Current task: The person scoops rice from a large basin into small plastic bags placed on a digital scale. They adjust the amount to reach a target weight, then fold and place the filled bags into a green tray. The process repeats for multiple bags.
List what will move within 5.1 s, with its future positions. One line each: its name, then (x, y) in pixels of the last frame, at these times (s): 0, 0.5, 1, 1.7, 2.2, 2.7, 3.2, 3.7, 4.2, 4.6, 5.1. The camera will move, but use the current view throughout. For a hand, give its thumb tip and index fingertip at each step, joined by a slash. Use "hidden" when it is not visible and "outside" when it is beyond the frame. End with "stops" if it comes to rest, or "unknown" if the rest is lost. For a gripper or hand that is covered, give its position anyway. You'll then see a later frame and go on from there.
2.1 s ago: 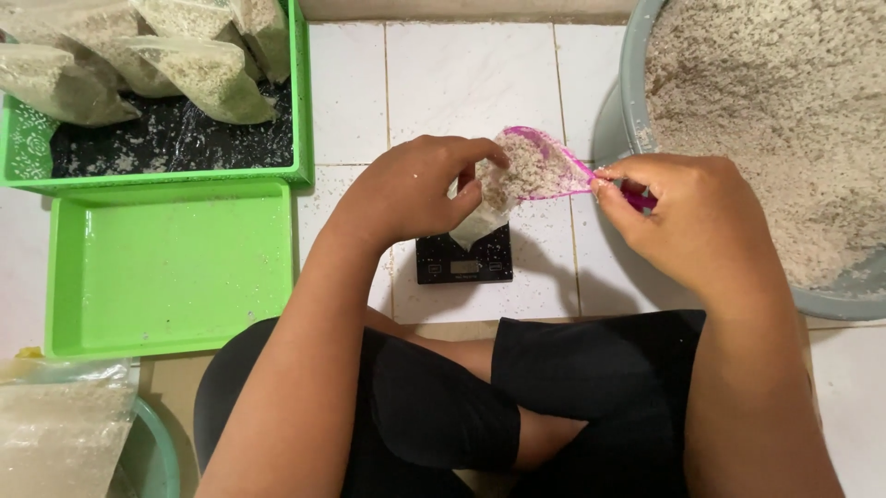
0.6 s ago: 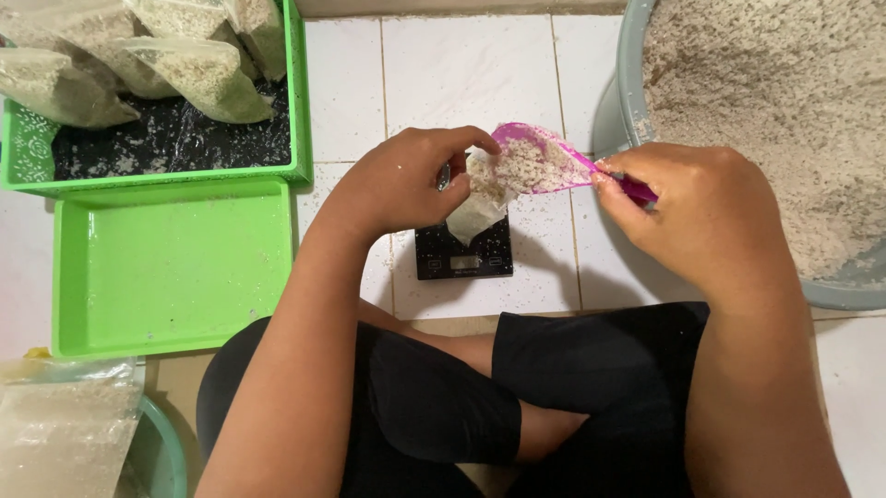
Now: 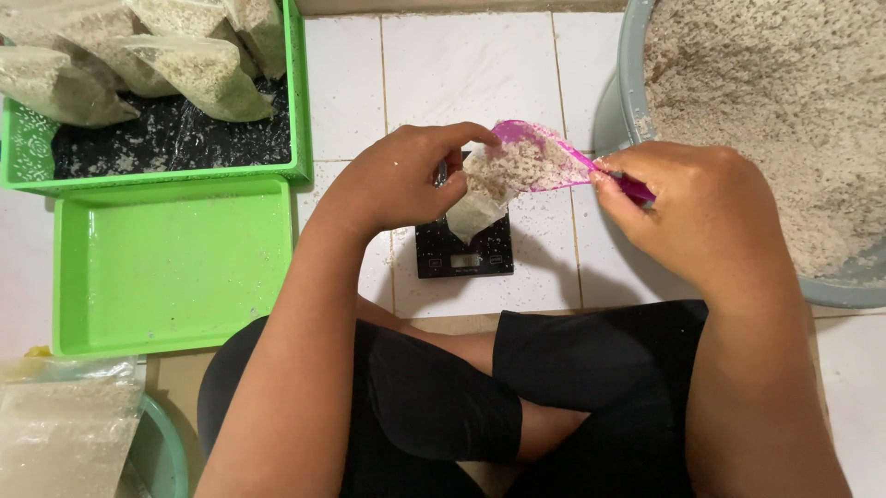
right hand: (607, 173)/(604, 183) (607, 166)/(601, 167) (608, 168)/(602, 165) (600, 167)/(602, 167) (602, 164)/(603, 164) (602, 162)/(606, 170) (604, 162)/(605, 172) (604, 160)/(606, 169) (606, 162)/(606, 168) (611, 158)/(611, 169) (607, 160)/(606, 164)

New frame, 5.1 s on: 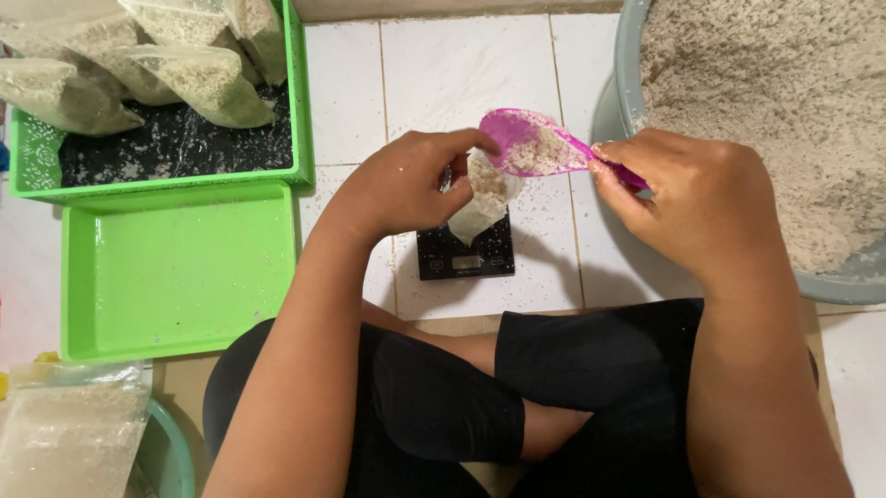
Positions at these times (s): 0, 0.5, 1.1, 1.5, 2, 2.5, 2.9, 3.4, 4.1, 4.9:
pink plastic scoop: (548, 147) (550, 144) (546, 144) (547, 144) (549, 133) (541, 146) (543, 142) (830, 63) (782, 137) (747, 190)
small plastic bag of rice: (482, 199) (483, 198) (480, 199) (479, 199) (478, 195) (484, 201) (482, 197) (488, 194) (488, 194) (392, 194)
left hand: (462, 181)/(498, 159) (457, 178)/(493, 154) (454, 176)/(491, 150) (457, 176)/(491, 154) (444, 164)/(471, 132) (470, 183)/(518, 146) (456, 177)/(491, 151) (447, 122)/(437, 127) (468, 153)/(447, 155) (371, 154)/(368, 181)
right hand: (602, 161)/(602, 164) (603, 158)/(606, 164) (599, 160)/(600, 162) (602, 158)/(605, 169) (607, 152)/(605, 153) (595, 160)/(596, 162) (599, 157)/(595, 160) outside/(873, 121) (736, 157)/(749, 156) (441, 165)/(444, 168)

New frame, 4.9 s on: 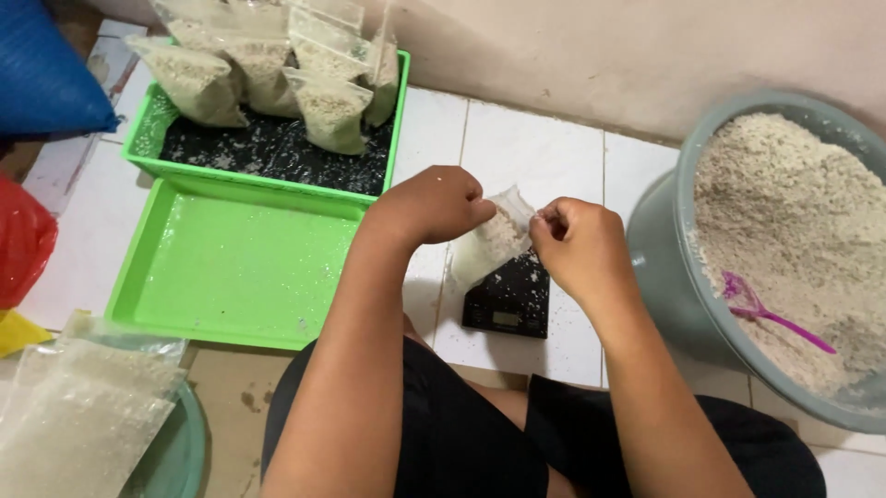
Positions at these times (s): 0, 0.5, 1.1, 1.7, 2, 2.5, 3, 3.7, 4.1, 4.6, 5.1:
small plastic bag of rice: (491, 239) (437, 245) (440, 244) (539, 258) (549, 254) (543, 262) (546, 274) (551, 267) (540, 274) (547, 269) (613, 243)
left hand: (486, 203)/(469, 223) (417, 219)/(408, 211) (435, 216)/(422, 208) (538, 241)/(523, 252) (512, 239)/(547, 198) (524, 273)/(563, 223) (528, 259)/(534, 245) (527, 267)/(530, 238) (529, 258)/(524, 245) (535, 261)/(531, 247) (605, 281)/(592, 176)
right hand: (538, 226)/(537, 229) (471, 228)/(473, 236) (477, 226)/(477, 229) (568, 223)/(566, 226) (577, 268)/(591, 243) (578, 269)/(586, 274) (584, 273)/(592, 276) (585, 276)/(588, 260) (579, 266)/(580, 265) (590, 262)/(591, 267) (651, 245)/(653, 251)

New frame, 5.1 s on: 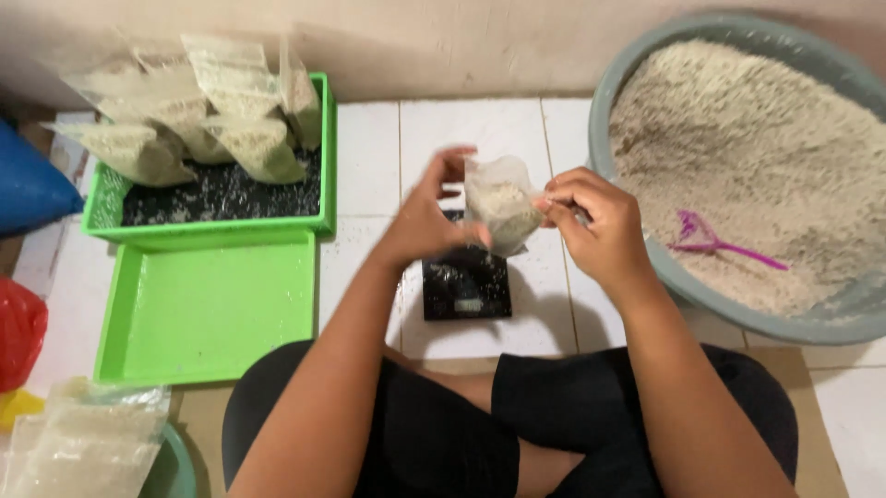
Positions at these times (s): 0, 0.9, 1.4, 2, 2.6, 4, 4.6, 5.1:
small plastic bag of rice: (501, 206) (638, 165) (649, 167) (649, 164) (668, 167) (486, 236) (478, 249) (470, 250)
left hand: (502, 244)/(474, 147) (613, 193)/(656, 131) (628, 186)/(652, 154) (625, 170)/(631, 151) (634, 176)/(648, 155) (494, 283)/(469, 224) (453, 244)/(452, 233) (450, 248)/(455, 226)
right hand: (541, 199)/(543, 205) (521, 317)/(532, 311) (522, 310)/(530, 299) (526, 303)/(531, 291) (529, 296)/(535, 283) (515, 223)/(514, 231) (534, 226)/(531, 229) (497, 240)/(500, 237)

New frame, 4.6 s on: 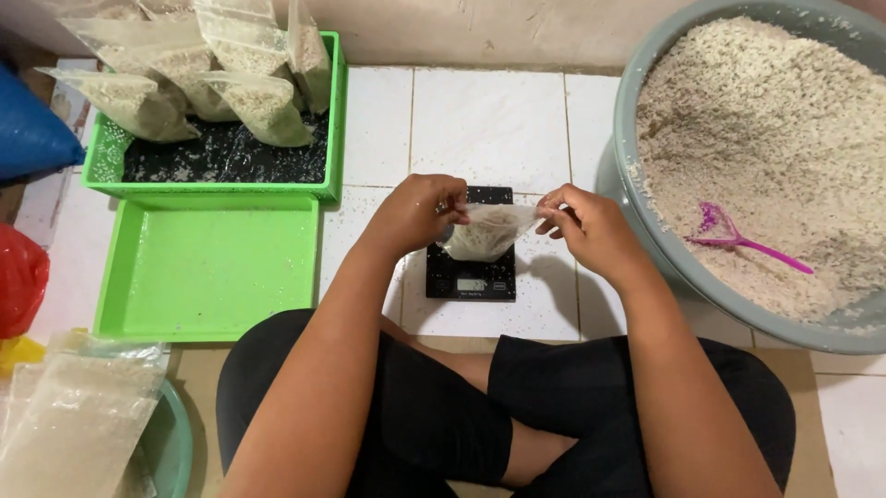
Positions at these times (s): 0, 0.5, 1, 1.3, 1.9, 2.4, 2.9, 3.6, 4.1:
left hand: (459, 225)/(459, 214) (455, 229)/(462, 207) (464, 217)/(457, 207) (460, 224)/(455, 217) (460, 216)/(457, 207) (464, 240)/(476, 204) (465, 227)/(469, 222) (453, 223)/(461, 207) (460, 230)/(468, 204)
right hand: (545, 212)/(542, 215) (505, 224)/(509, 221) (513, 212)/(517, 215) (509, 219)/(513, 221) (517, 206)/(521, 211) (492, 242)/(496, 207) (497, 235)/(495, 231) (518, 235)/(520, 230) (514, 231)/(517, 229)

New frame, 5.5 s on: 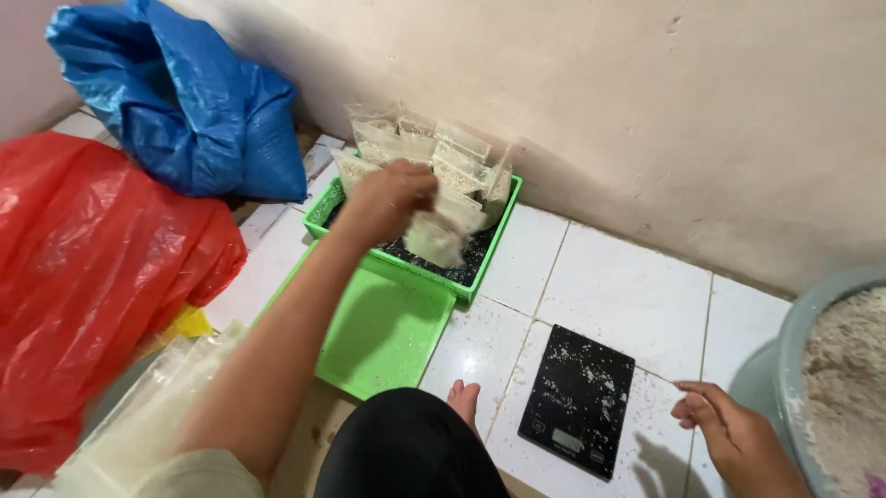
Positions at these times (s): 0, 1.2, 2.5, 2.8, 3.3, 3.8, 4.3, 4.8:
small plastic bag of rice: (440, 228) (393, 197) stops
empty clear plastic bag: (159, 408) (159, 408) (199, 409) (178, 421) (454, 233) (616, 331) (688, 354) (683, 377)
left hand: (419, 198)/(424, 208) (410, 220)/(380, 215) (255, 423)/(189, 366) (233, 411)/(163, 365) (479, 195)/(423, 156) (599, 277)/(592, 307) (667, 421)/(696, 310) (683, 439)/(704, 321)
right hand: (694, 399)/(675, 394) (641, 411)/(642, 404) (647, 440)/(655, 432) (643, 438)/(649, 427) (647, 421)/(650, 398) (647, 402)/(667, 382) (709, 378)/(708, 379) (706, 388)/(701, 380)

